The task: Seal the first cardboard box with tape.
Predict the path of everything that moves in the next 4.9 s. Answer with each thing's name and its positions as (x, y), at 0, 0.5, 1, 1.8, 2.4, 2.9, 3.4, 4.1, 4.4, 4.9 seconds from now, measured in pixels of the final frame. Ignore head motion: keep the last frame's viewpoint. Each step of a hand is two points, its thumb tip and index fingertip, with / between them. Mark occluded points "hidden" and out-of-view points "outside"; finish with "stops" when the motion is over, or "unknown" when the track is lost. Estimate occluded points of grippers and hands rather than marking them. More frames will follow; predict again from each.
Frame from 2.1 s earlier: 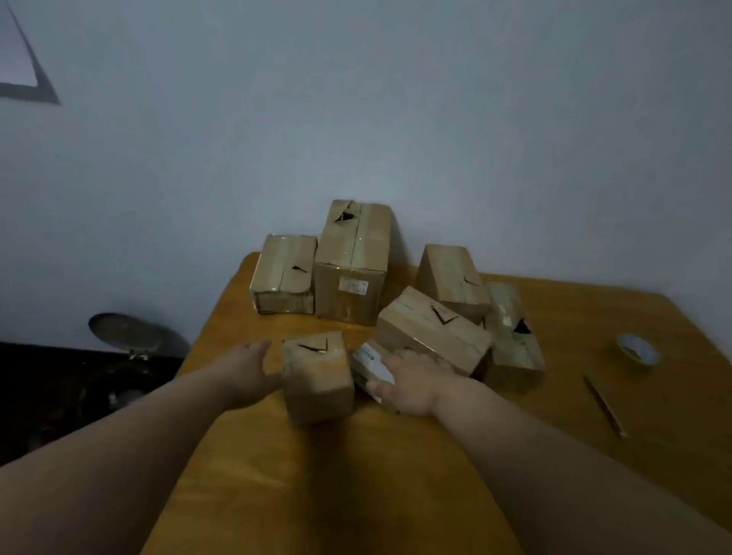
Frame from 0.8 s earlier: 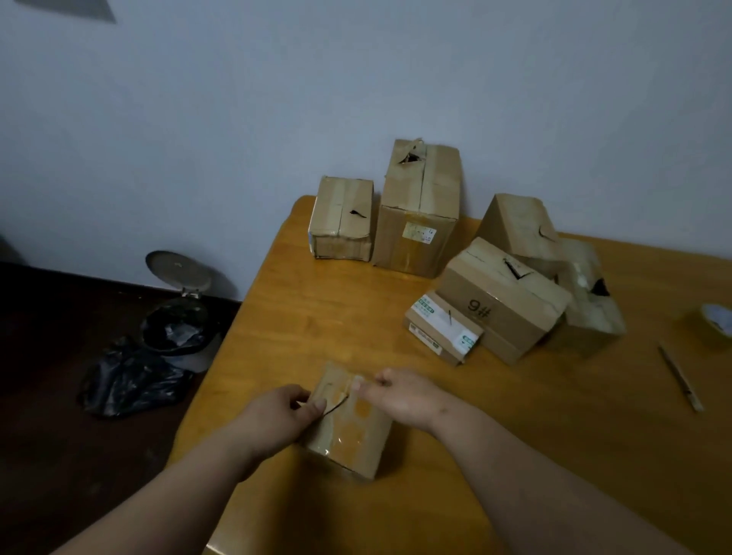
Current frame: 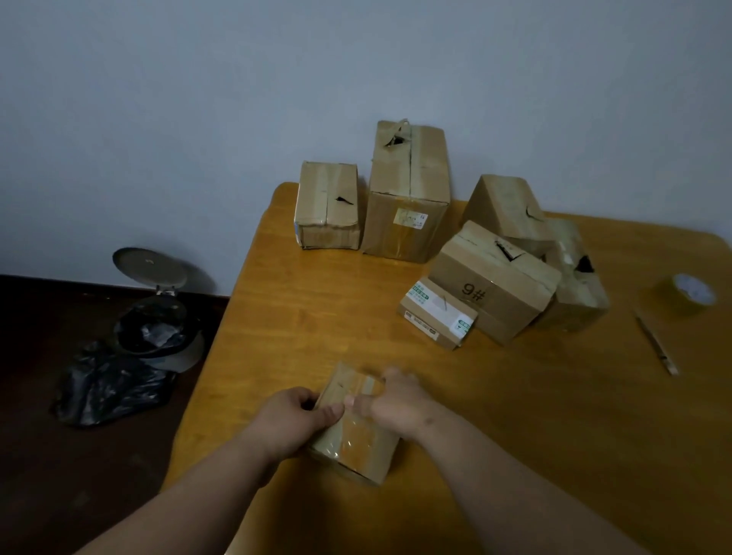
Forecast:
small cardboard box with orange tape patches: (356, 426) (355, 427) (373, 408) (380, 402) stops
roll of clear yellowish packing tape: (687, 294) (687, 294) (687, 294) (687, 294) (687, 294) (687, 294) (691, 311) (606, 349) (610, 372) (632, 373)
slim metal utility knife: (657, 343) (657, 343) (657, 343) (657, 343) (657, 343) (657, 343) (657, 343) (657, 343) (657, 343) (648, 327)
left hand: (344, 403)/(333, 408) (346, 393)/(332, 405) (358, 399)/(342, 351) (476, 343)/(459, 297) (664, 327)/(650, 315) (675, 307)/(656, 303) (668, 307)/(644, 294) (589, 318)/(593, 326) (598, 326)/(600, 335) (611, 341)/(616, 346)
right hand: (345, 393)/(380, 369) (348, 398)/(382, 370) (377, 389)/(410, 353) (474, 373)/(479, 348) (653, 358)/(646, 352) (688, 312)/(691, 286) (696, 317)/(684, 314) (619, 366)/(617, 368) (641, 356)/(630, 354) (653, 345)/(652, 330)

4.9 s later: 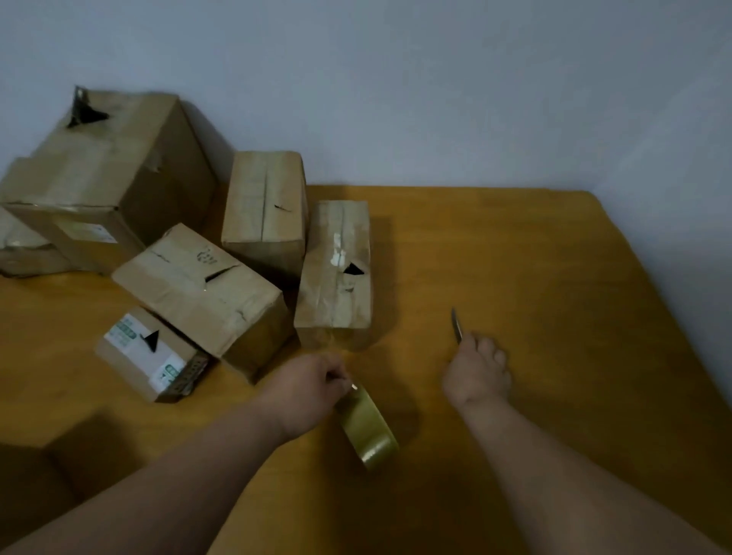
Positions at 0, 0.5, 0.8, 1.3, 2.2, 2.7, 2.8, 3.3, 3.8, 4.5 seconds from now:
small cardboard box with orange tape patches: (29, 492) (29, 492) (29, 492) (29, 492) (29, 492) (29, 492) (29, 492) (29, 492) (29, 492) outside
roll of clear yellowish packing tape: (366, 425) (296, 436) (47, 538) outside outside (52, 542) outside outside outside outside
slim metal utility knife: (460, 332) (342, 383) (79, 552) outside (46, 510) (42, 506) outside outside outside outside
left hand: (349, 379)/(347, 388) (269, 384)/(269, 396) outside outside outside outside outside outside outside outside
right hand: (459, 356)/(468, 333) (313, 413)/(316, 405) outside outside (12, 533)/(23, 542) (3, 550)/(35, 536) outside outside outside outside

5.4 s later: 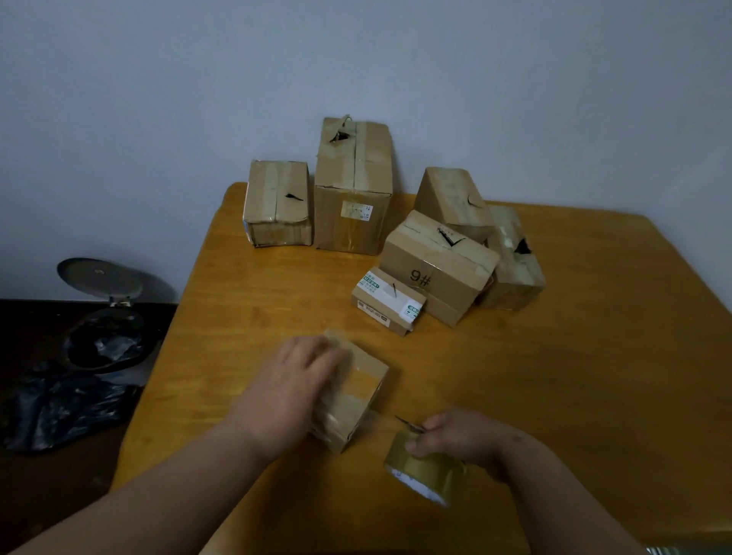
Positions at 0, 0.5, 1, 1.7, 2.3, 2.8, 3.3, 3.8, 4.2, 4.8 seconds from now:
small cardboard box with orange tape patches: (343, 389) (342, 383) (346, 349) (344, 350) (346, 351) (348, 349) (349, 350) (351, 350) (345, 354) (344, 353)
roll of clear yellowish packing tape: (423, 468) (432, 446) (388, 444) (376, 444) (369, 451) (372, 451) (369, 447) (358, 453) (345, 471) (310, 476)
slim metal utility knife: (414, 427) (430, 410) (402, 425) (404, 442) (381, 403) (403, 392) (422, 382) (409, 401) (439, 401) (439, 401)
left hand: (324, 385)/(342, 339) (359, 412)/(368, 360) (323, 372)/(333, 355) (365, 424)/(318, 344) (360, 430)/(320, 346) (364, 426)/(324, 344) (361, 432)/(329, 343) (358, 440)/(329, 341) (351, 447)/(327, 344) (323, 451)/(324, 344)
right hand: (405, 443)/(412, 447) (420, 418)/(425, 429) (384, 436)/(384, 436) (376, 444)/(374, 441) (393, 399)/(384, 401) (379, 401)/(380, 396) (445, 385)/(436, 391) (422, 417)/(412, 386) (338, 381)/(352, 326) (353, 384)/(351, 336)

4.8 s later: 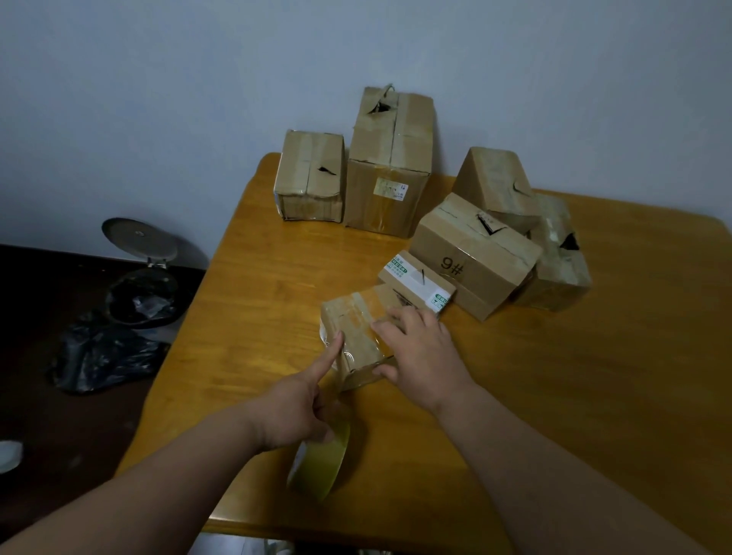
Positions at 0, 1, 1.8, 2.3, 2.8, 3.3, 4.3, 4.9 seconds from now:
small cardboard box with orange tape patches: (364, 336) (367, 333) (367, 333) (367, 333) (367, 333) (367, 333) (351, 329) (355, 323)
roll of clear yellowish packing tape: (319, 458) (355, 434) (417, 301) (421, 279) (417, 287) (419, 289) (412, 305) (410, 324)
left hand: (334, 434)/(344, 326) (329, 367)/(324, 370) (296, 300)/(302, 307) (303, 305)/(305, 314) (318, 317)/(318, 331) (317, 308)/(305, 287) (379, 330)/(350, 271) (397, 338)/(361, 273)
right hand: (370, 370)/(373, 320) (346, 408)/(348, 392) (375, 301)/(393, 288) (392, 261)/(401, 262) (388, 275)/(395, 265) (391, 278)/(394, 261) (417, 273)/(419, 307) (392, 311)/(408, 322)

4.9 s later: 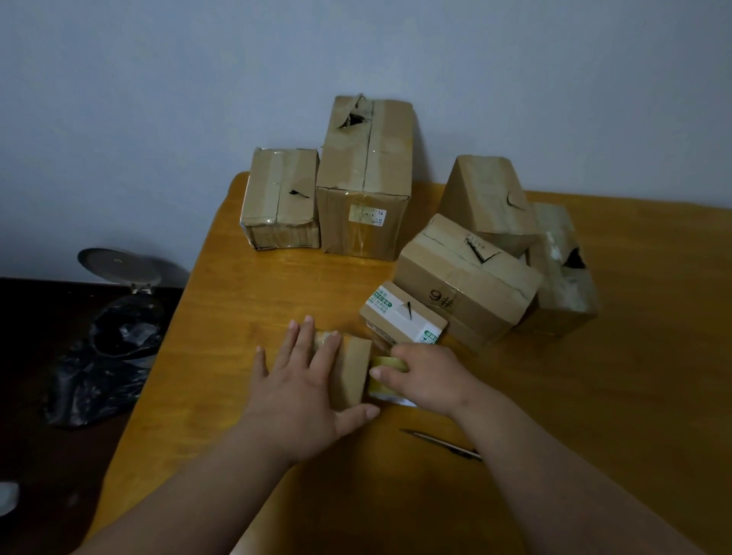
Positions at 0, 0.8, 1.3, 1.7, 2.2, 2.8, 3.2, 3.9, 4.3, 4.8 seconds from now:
small cardboard box with orange tape patches: (332, 378) (332, 459) (323, 444) (325, 441) (310, 437) (282, 429) (265, 421) (264, 417) (292, 441) (280, 455)
roll of clear yellowish packing tape: (392, 381) (328, 394) (404, 462) (409, 483) (378, 468) (331, 446) (313, 434) (318, 426) (315, 417) (264, 418)
left hand: (374, 409)/(334, 323) (331, 428)/(325, 354) (331, 442)/(303, 349) (332, 461)/(309, 355) (313, 409)/(288, 347) (297, 409)/(271, 352) (251, 401)/(256, 352) (249, 380)/(240, 353) (252, 389)/(253, 376) (260, 473)/(257, 377)
right hand: (370, 368)/(391, 377) (324, 366)/(336, 382) (390, 431)/(405, 445) (379, 464)/(396, 460) (349, 459)/(371, 460) (293, 438)/(315, 430) (307, 425)/(321, 433) (297, 417)/(318, 429) (304, 414)/(310, 401) (239, 401)/(277, 409)

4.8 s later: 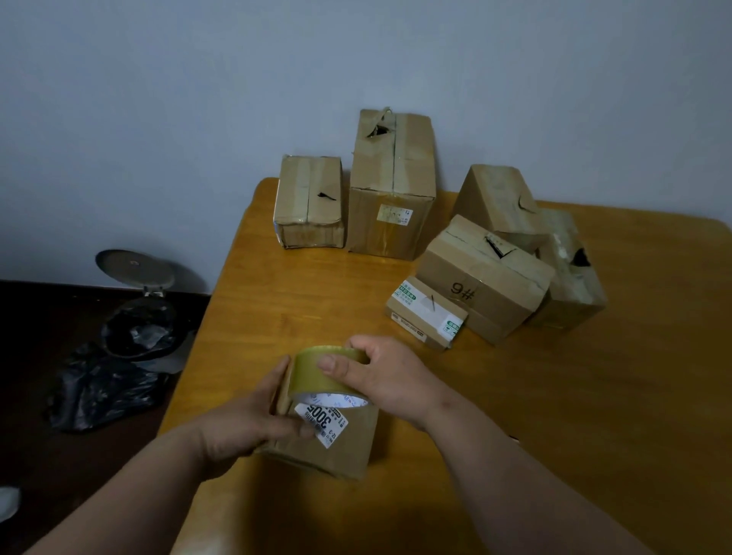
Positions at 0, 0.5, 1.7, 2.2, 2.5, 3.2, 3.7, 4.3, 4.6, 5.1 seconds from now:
small cardboard box with orange tape patches: (323, 429) (315, 421) (325, 427) (316, 429) (308, 441) (335, 429) (333, 432) (337, 451) (334, 453) (339, 458)
roll of clear yellowish packing tape: (329, 378) (411, 402) (400, 401) (342, 386) (312, 400) (417, 403) (412, 404) (408, 402) (410, 400) (404, 383)
left hand: (321, 431)/(302, 356) (310, 424)/(297, 367) (294, 394)/(300, 371) (306, 411)/(294, 358) (317, 444)/(296, 371) (324, 452)/(306, 372) (324, 390)/(318, 377) (368, 395)/(378, 363) (373, 390)/(379, 368) (388, 400)/(388, 380)
right hand: (313, 359)/(336, 374) (384, 377)/(401, 378) (394, 401)/(390, 388) (316, 363)/(347, 381) (311, 382)/(335, 396) (377, 386)/(395, 358) (402, 386)/(416, 397) (401, 381)/(405, 388) (402, 385)/(407, 389) (399, 371)/(394, 360)

